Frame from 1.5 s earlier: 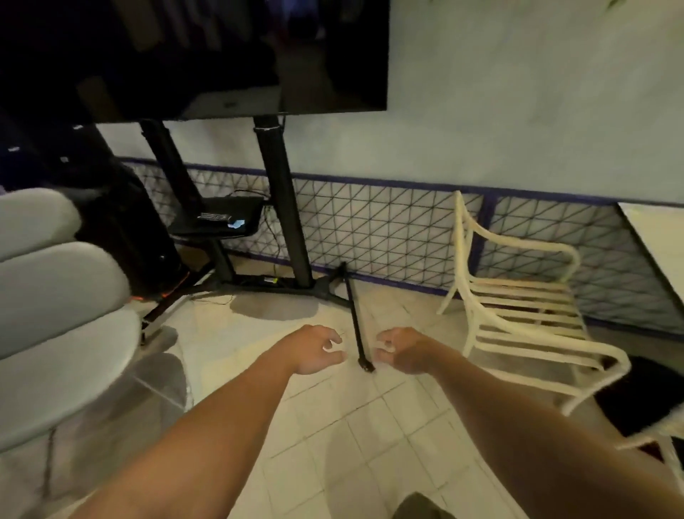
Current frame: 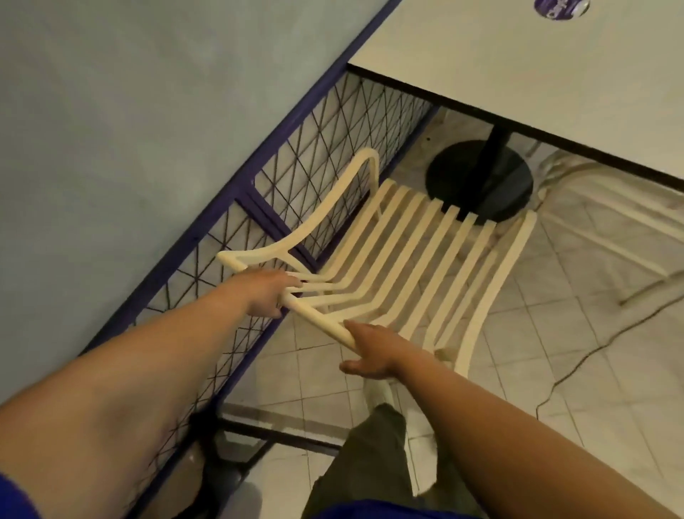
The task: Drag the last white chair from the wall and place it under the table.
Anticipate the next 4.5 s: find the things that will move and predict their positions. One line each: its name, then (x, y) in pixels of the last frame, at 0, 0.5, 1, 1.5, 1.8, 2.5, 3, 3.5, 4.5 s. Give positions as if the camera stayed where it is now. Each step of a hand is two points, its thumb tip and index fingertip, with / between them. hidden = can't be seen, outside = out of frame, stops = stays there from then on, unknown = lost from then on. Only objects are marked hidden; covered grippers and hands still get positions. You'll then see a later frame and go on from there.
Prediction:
white slatted armchair: (393, 273) (377, 265) (380, 257) (389, 229) (390, 222) (396, 215) (401, 211) stops
left hand: (282, 313)/(303, 284) (271, 301)/(322, 300) (275, 295)/(325, 292) (296, 253)/(338, 254) (300, 247)/(340, 245) (301, 237)/(345, 241) (314, 234)/(350, 237) stops
right hand: (339, 364)/(342, 322) (355, 362)/(340, 312) (357, 353)/(340, 304) (374, 306)/(353, 267) (377, 295)/(359, 260) (394, 296)/(368, 254) (401, 288)/(374, 249) (394, 282)/(374, 244) (401, 282)/(376, 248)

